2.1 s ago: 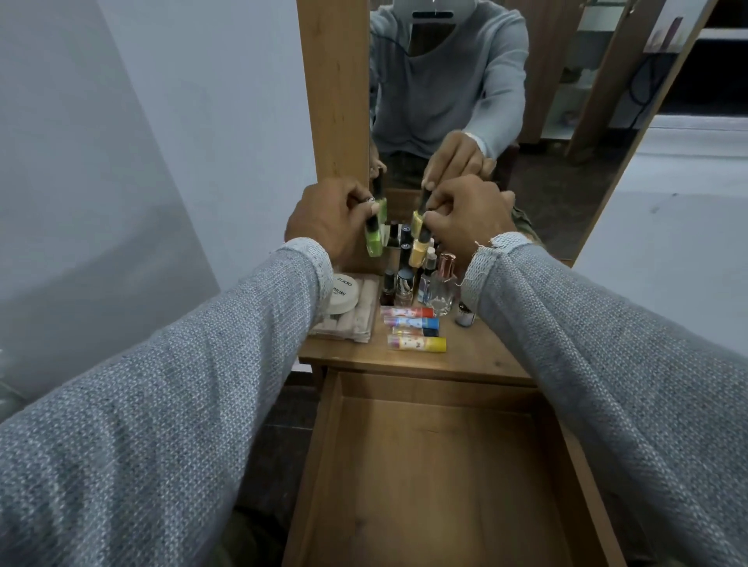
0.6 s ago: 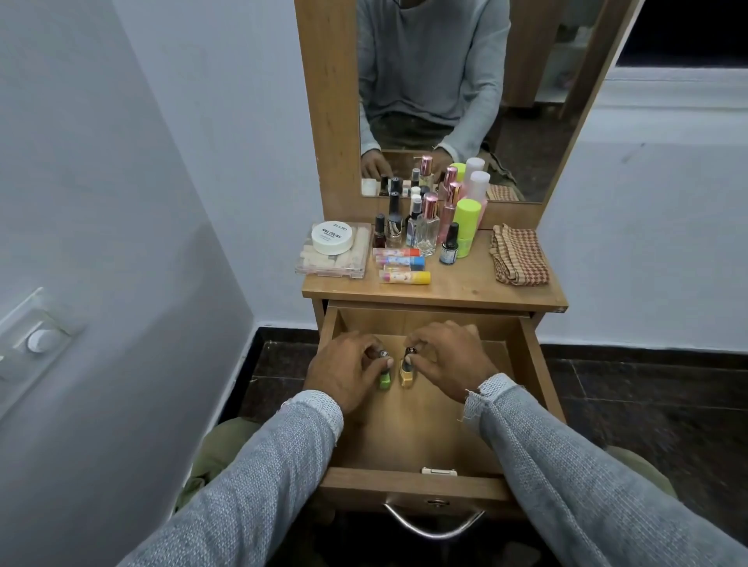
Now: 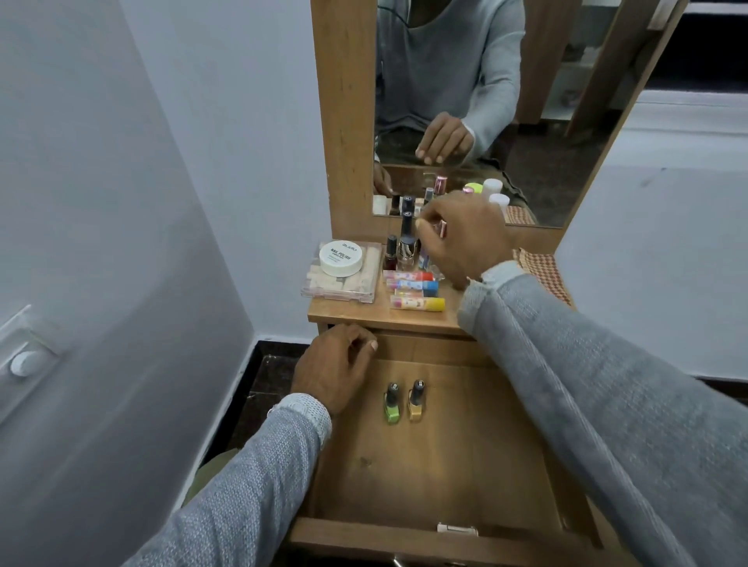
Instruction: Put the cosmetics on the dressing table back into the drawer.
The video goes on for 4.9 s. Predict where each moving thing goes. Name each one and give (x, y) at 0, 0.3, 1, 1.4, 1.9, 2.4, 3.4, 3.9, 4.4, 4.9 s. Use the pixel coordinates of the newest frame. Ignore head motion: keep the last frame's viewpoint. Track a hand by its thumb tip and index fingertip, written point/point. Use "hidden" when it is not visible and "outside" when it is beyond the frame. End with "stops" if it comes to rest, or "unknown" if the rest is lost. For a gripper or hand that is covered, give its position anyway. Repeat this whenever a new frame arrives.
green nail polish bottle: (392, 404) (392, 404) (392, 404) (392, 404) (392, 404) (399, 406) (383, 406) (364, 408) (354, 403) (352, 404)
yellow nail polish bottle: (416, 402) (416, 402) (416, 402) (416, 402) (416, 402) (416, 402) (399, 401) (384, 399) (365, 387) (355, 388)
beige nail polish bottle: (407, 229) (408, 229) (418, 207) (453, 342) (437, 403) (434, 405) (412, 392) (387, 381) (361, 366) (352, 370)
left hand: (373, 340)/(373, 341) (366, 346)/(369, 346) (368, 364)/(375, 357) (383, 394)/(387, 388) (390, 413)/(384, 390) (390, 409)/(391, 386) (331, 368)/(341, 350) (323, 376)/(334, 352) stops
right hand: (420, 217)/(425, 222) (408, 207)/(411, 204) (428, 169)/(424, 165) (461, 315)/(457, 304) (438, 383)/(432, 373) (436, 424)/(442, 401) (382, 430)/(398, 411) (361, 435)/(377, 399) (351, 424)/(352, 389) (351, 419)/(352, 381)

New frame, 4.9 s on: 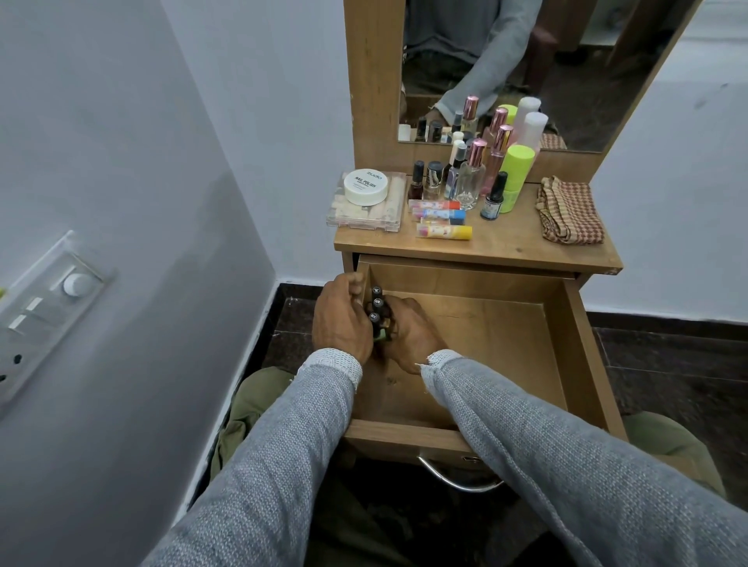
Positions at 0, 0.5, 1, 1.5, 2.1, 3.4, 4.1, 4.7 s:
green nail polish bottle: (378, 327) (381, 315) (378, 314) (378, 307) (377, 303) (381, 297) stops
yellow nail polish bottle: (380, 313) (382, 300) (379, 297) (379, 292) (379, 288) (385, 284) stops
beige nail polish bottle: (378, 297) (379, 285) (381, 281) (379, 276) (380, 273) (388, 272) stops
left hand: (350, 301)/(360, 278) (350, 301)/(360, 277) (350, 302)/(359, 278) (354, 301)/(358, 276) (352, 302)/(359, 278) (358, 299)/(363, 278) (385, 254)/(388, 239) (422, 164)/(419, 143)
right hand: (377, 341)/(377, 308) (384, 329)/(383, 280) (373, 301)/(372, 289) (377, 315)/(377, 305) (384, 313)/(382, 309) (411, 313)/(412, 298) (466, 211)/(465, 211) (488, 137)/(483, 135)

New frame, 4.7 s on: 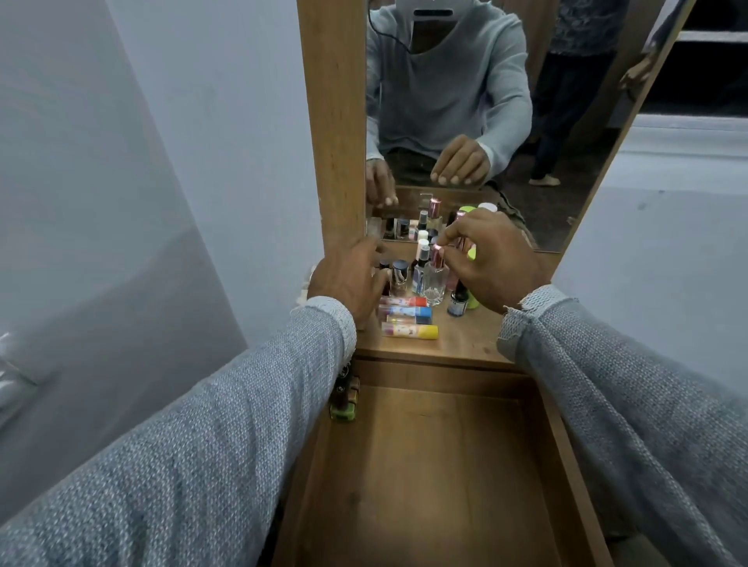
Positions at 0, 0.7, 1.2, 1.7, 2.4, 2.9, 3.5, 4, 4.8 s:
dark brown nail polish bottle: (385, 281) (390, 270) (384, 278) (383, 278) (373, 266) (392, 407) (389, 433) stops
grey-blue nail polish bottle: (458, 299) (458, 299) (458, 299) (458, 299) (458, 299) (459, 299) (436, 389) (410, 435) (409, 435)
left hand: (385, 266)/(382, 246) (401, 275)/(397, 263) (391, 273)/(387, 257) (387, 268)/(390, 258) (372, 248)/(372, 243) (393, 396)/(392, 388) (390, 425)/(396, 419) (386, 428)/(395, 419) (383, 358)/(391, 346)
right hand: (446, 246)/(441, 243) (455, 251)/(454, 245) (435, 255)/(440, 240) (436, 253)/(442, 236) (470, 260)/(471, 251) (458, 285)/(459, 279) (432, 380)/(435, 368) (409, 429)/(405, 422) (423, 241)/(423, 243)

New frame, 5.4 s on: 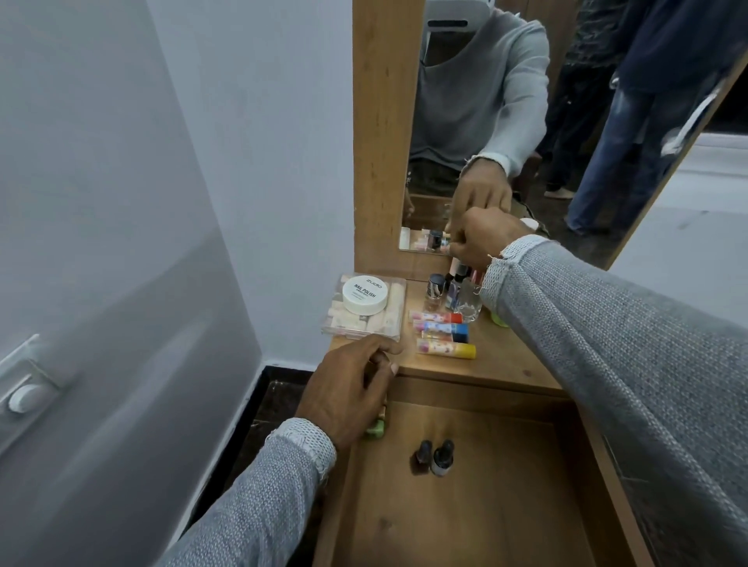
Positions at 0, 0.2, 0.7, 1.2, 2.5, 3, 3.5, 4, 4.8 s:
dark brown nail polish bottle: (422, 457) (422, 457) (422, 457) (422, 457) (422, 457) (422, 457) (422, 457) (416, 458) (404, 444)
grey-blue nail polish bottle: (442, 458) (442, 458) (442, 458) (442, 458) (442, 458) (442, 458) (443, 459) (432, 472) (414, 464)
black nail polish with white cap: hidden hidden hidden (453, 247) (408, 456) (406, 456) (406, 455) (402, 445) (399, 426)
left hand: (393, 361)/(401, 349) (394, 363)/(399, 352) (392, 369)/(399, 358) (394, 390)/(403, 380) (395, 471)/(395, 469) (406, 489)/(398, 472) (407, 488)/(407, 469) (407, 485)/(407, 449) (411, 485)/(411, 440)
right hand: (450, 246)/(458, 251) (454, 250)/(457, 247) (454, 257)/(454, 249) (461, 223)/(467, 229) (407, 445)/(404, 439) (436, 420)/(429, 413) (453, 477)/(444, 462) (426, 497)/(428, 481) (412, 483)/(409, 475)

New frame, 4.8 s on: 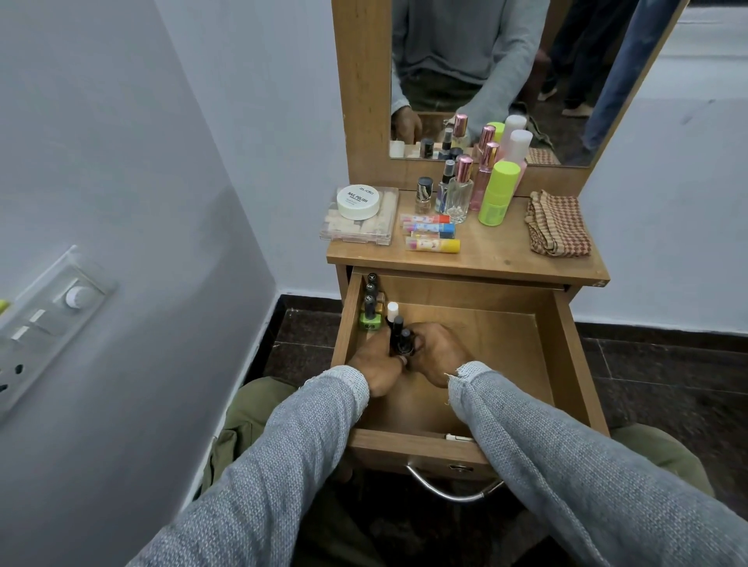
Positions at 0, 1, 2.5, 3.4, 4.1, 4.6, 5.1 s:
dark brown nail polish bottle: (399, 331) (391, 313) (389, 306) stops
grey-blue nail polish bottle: (406, 344) (393, 328) (390, 320) stops
black nail polish with white cap: (393, 316) (390, 297) (390, 291) stops
left hand: (403, 358)/(404, 327) (398, 353)/(399, 333) (403, 354)/(402, 333) (391, 345)/(373, 313) (396, 348)/(395, 331) (414, 274)/(421, 278) (419, 189)/(425, 189)
right hand: (404, 358)/(403, 353) (388, 332)/(391, 343) (394, 329)/(390, 332) (387, 333)/(391, 336) (393, 337)/(395, 337) (436, 259)/(439, 265) (476, 157)/(480, 157)

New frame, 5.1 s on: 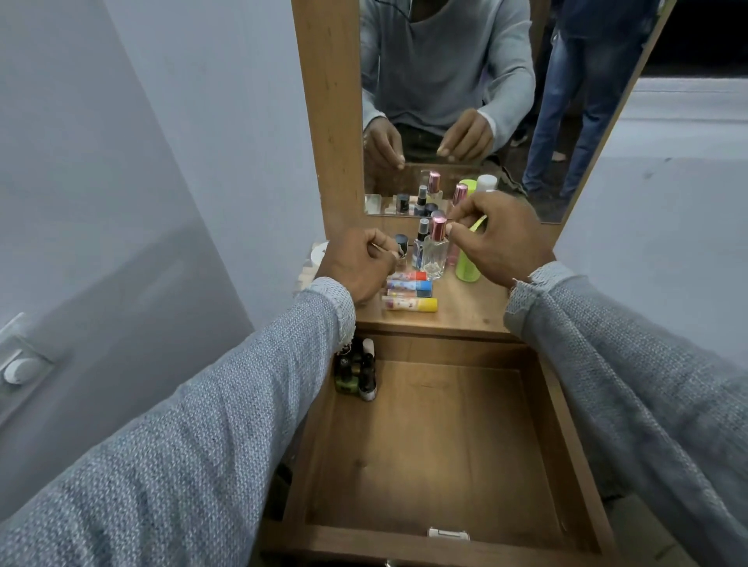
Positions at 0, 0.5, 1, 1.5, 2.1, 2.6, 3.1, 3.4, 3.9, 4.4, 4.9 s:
yellow-capped lip balm: (410, 304) (410, 304) (410, 304) (410, 304) (411, 304) (410, 319) (417, 430) (411, 437) (410, 431) stops
blue-capped lip balm: (408, 285) (408, 285) (408, 285) (408, 285) (408, 285) (408, 285) (408, 285) (406, 285) (403, 285) (429, 290) (422, 405)
left hand: (392, 251)/(398, 251) (385, 256)/(391, 256) (381, 266)/(385, 266) (378, 277)/(381, 275) (383, 299)/(386, 284) (387, 316)/(386, 306) (390, 420)/(389, 415) (386, 425)/(381, 420) (384, 425)/(378, 414) (380, 424)/(379, 413) (376, 426)/(377, 412)
right hand: (449, 221)/(452, 219) (431, 224)/(436, 213) (439, 227)/(443, 215) (436, 233)/(442, 215) (441, 281)/(444, 275) (443, 286)/(443, 287) (427, 282)/(431, 278) (425, 279)/(430, 284) (420, 283)/(428, 300) (453, 289)/(456, 291) (442, 408)/(445, 399)

